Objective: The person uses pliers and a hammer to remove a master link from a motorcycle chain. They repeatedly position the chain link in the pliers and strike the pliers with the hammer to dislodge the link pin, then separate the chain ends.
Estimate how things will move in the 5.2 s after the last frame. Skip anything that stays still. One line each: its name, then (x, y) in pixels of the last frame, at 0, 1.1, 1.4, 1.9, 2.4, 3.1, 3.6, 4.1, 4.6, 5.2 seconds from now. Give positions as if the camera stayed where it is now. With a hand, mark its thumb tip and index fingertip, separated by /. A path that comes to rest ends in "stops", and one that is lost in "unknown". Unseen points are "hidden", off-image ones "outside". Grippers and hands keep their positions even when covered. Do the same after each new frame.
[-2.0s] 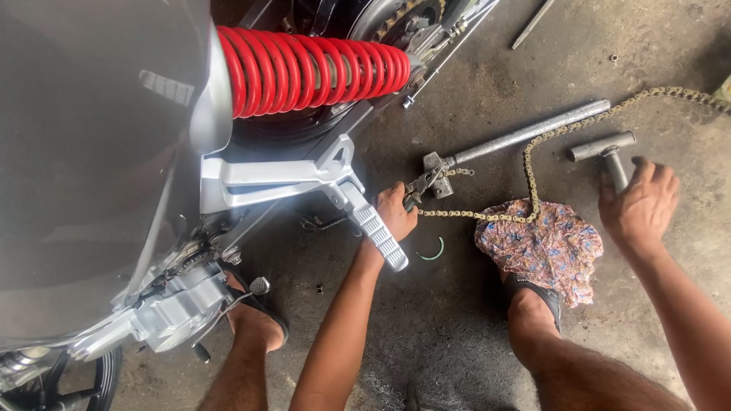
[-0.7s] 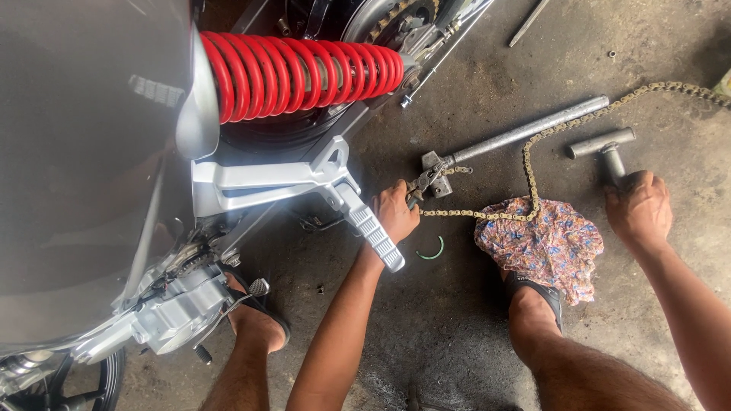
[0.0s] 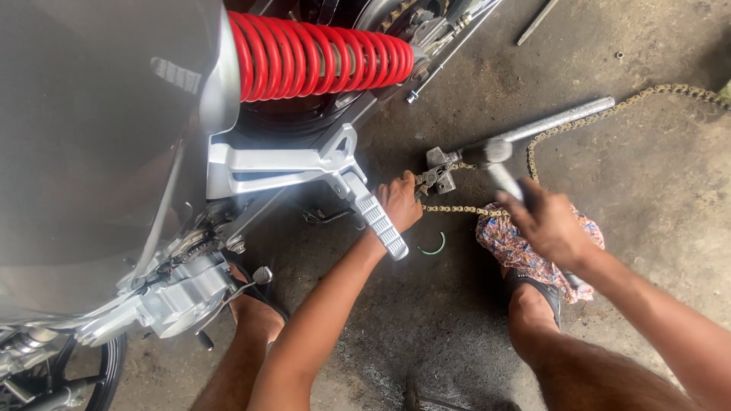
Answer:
T-shaped metal pipe hammer: (520, 200) (504, 207) (482, 191) (617, 173) (621, 183) (621, 183) (621, 183) (623, 178) (625, 175) (501, 201)
green-handled pliers: (421, 185) (422, 185) (419, 185) (406, 181) (399, 179) (410, 181) (423, 187) stops
thin metal punch pin: hidden hidden hidden (409, 154) (404, 152) (415, 153) (440, 165) (441, 166) (441, 167) hidden
left hand: (414, 201)/(406, 176) (414, 203)/(406, 175) (413, 203)/(403, 177) (419, 191)/(392, 185) (415, 190)/(392, 185) (420, 192)/(397, 182) (421, 202)/(411, 198) (420, 203)/(410, 195) (421, 202)/(413, 194) (420, 204)/(410, 188)
right hand: (497, 201)/(507, 209) (482, 216)/(493, 206) (465, 195)/(485, 207) (613, 179)/(629, 195) (463, 175)/(462, 167) (464, 177)/(466, 165) (558, 165)/(571, 157) (612, 197)/(634, 199) (620, 185)/(630, 198) (492, 213)/(506, 221)

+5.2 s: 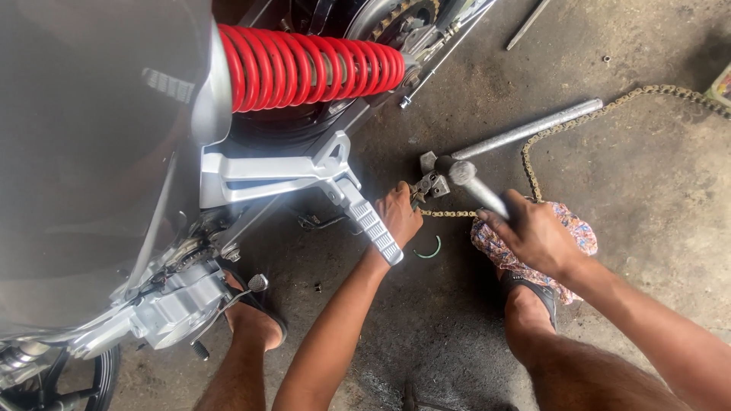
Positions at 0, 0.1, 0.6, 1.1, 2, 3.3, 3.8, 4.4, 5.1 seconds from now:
T-shaped metal pipe hammer: (493, 204) (487, 204) (478, 203) (476, 204) (504, 183) (601, 190) stops
green-handled pliers: (417, 192) (417, 190) (417, 190) (418, 192) (392, 190) (393, 184) (393, 184) (394, 190) (477, 169)
thin metal punch pin: hidden hidden hidden hidden (399, 164) (415, 156) stops
left hand: (413, 208)/(404, 192) (414, 209)/(403, 192) (414, 211)/(402, 186) (413, 210)/(401, 183) (393, 206)/(381, 193) (436, 194)/(434, 187) (435, 191)/(428, 177) (401, 201)/(385, 188) (435, 191)/(428, 180)
right hand: (485, 216)/(499, 223) (479, 216)/(497, 222) (475, 222)/(495, 224) (475, 229)/(492, 224) (482, 197)/(497, 209) (449, 189)/(448, 185) (456, 186)/(457, 175) (468, 218)/(469, 204) (465, 206)/(480, 194)

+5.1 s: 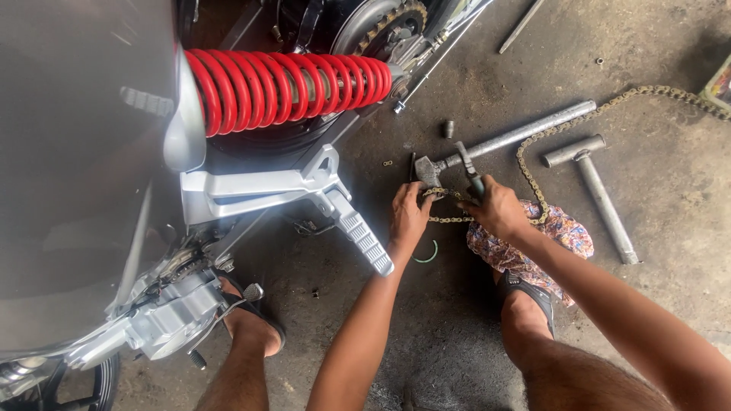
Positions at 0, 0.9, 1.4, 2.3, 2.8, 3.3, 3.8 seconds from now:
gold motorcycle chain: (527, 175) (521, 163) (524, 162) (526, 173) (516, 163) (516, 165) (526, 136)
green-handled pliers: (473, 176) (462, 137) (461, 151) (491, 135) (453, 163) (457, 149) (478, 126)
left hand: (431, 197)/(425, 187) (429, 168)/(424, 162) stops
right hand: (462, 212)/(477, 200) (456, 151)/(468, 145) (459, 181)/(464, 174) (481, 150)/(490, 151) (457, 191)/(468, 187) (453, 175)/(469, 178) (480, 159)/(489, 154)

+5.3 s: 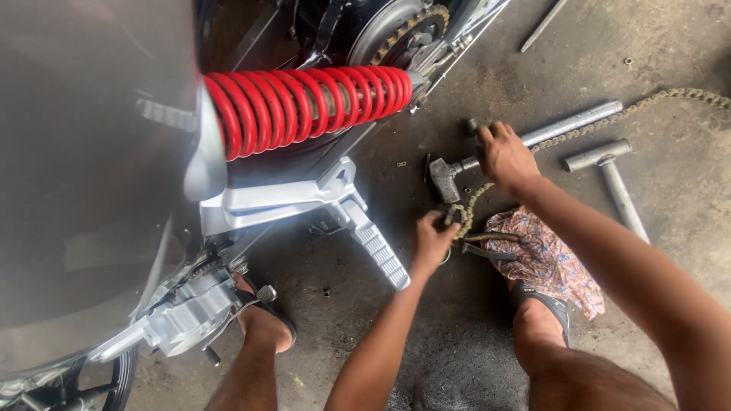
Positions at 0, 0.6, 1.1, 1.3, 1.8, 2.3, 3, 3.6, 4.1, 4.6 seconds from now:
gold motorcycle chain: (535, 148) (539, 177) (541, 182) (545, 182) (552, 183) stops
small steel socket: (472, 126) (438, 168) (436, 192) stops
small dark nut: (327, 291) (327, 291) (327, 291) (327, 291) (315, 277) (411, 212) (445, 188) (439, 191) (447, 189) (440, 187)
left hand: (460, 226)/(448, 218) (483, 243)/(472, 241) (462, 243)/(450, 230) (453, 234)/(450, 228) (333, 296)/(320, 284) (422, 223)/(420, 209) (444, 194)/(446, 183) (446, 193)/(436, 187) (448, 193)/(446, 189) (447, 192)/(433, 180)
right hand: (477, 155)/(484, 142) (447, 191)/(443, 178) (454, 237)/(455, 229) (457, 241)/(456, 228) (462, 235)/(463, 221) (454, 209)/(457, 194) (455, 186)/(457, 170) (459, 198)/(463, 180) (492, 192)/(491, 182) (612, 219)/(642, 205)

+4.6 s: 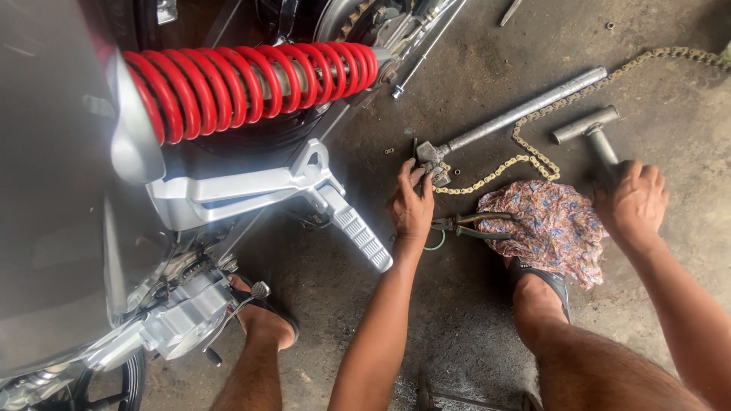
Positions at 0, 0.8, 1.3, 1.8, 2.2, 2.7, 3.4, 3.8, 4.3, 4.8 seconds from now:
T-shaped metal pipe hammer: (611, 163) (486, 182) (468, 187) (468, 188) (473, 183) (482, 179) (575, 156) (583, 168) stops
small steel socket: (415, 173) (415, 173) (415, 173) (415, 173) (415, 173) (415, 173) (415, 173) (405, 179) (425, 169) (433, 173)
small dark nut: (420, 169) (424, 170) (422, 171) (420, 172) (419, 173) (394, 187) (383, 191) hidden hidden hidden
left hand: (429, 173)/(413, 162) (431, 174)/(418, 165) (431, 178)/(415, 166) (427, 179)/(413, 168) (430, 178)/(415, 167) (407, 188)/(391, 182) (384, 189)/(383, 189) (409, 183)/(408, 170) (430, 179)/(428, 165) (407, 186)/(401, 181)
right hand: (598, 188)/(627, 171) (487, 202)/(493, 196) (469, 202)/(480, 201) (466, 205)/(482, 206) (466, 202)/(484, 200) (470, 193)/(488, 197) (568, 175)/(589, 153) (436, 198)/(427, 190) (458, 219)/(463, 214) (459, 218)/(466, 207)

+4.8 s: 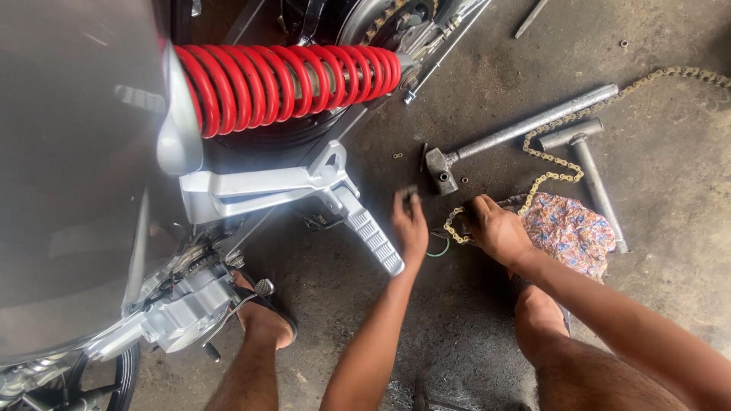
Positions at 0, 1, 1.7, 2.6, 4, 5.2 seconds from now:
gold motorcycle chain: (554, 161) (540, 170) (539, 164) (547, 170) (552, 179) (553, 172)
left hand: (417, 191)/(411, 185) (384, 198)/(390, 228) (387, 181)/(390, 193) (397, 214)/(380, 211) (389, 167)/(377, 168) (423, 168)/(407, 159)
right hand: (467, 225)/(474, 215) (460, 186)/(471, 177) (463, 187)/(473, 180) (463, 195)/(473, 188) (452, 198)/(451, 188) (453, 198)/(455, 188)

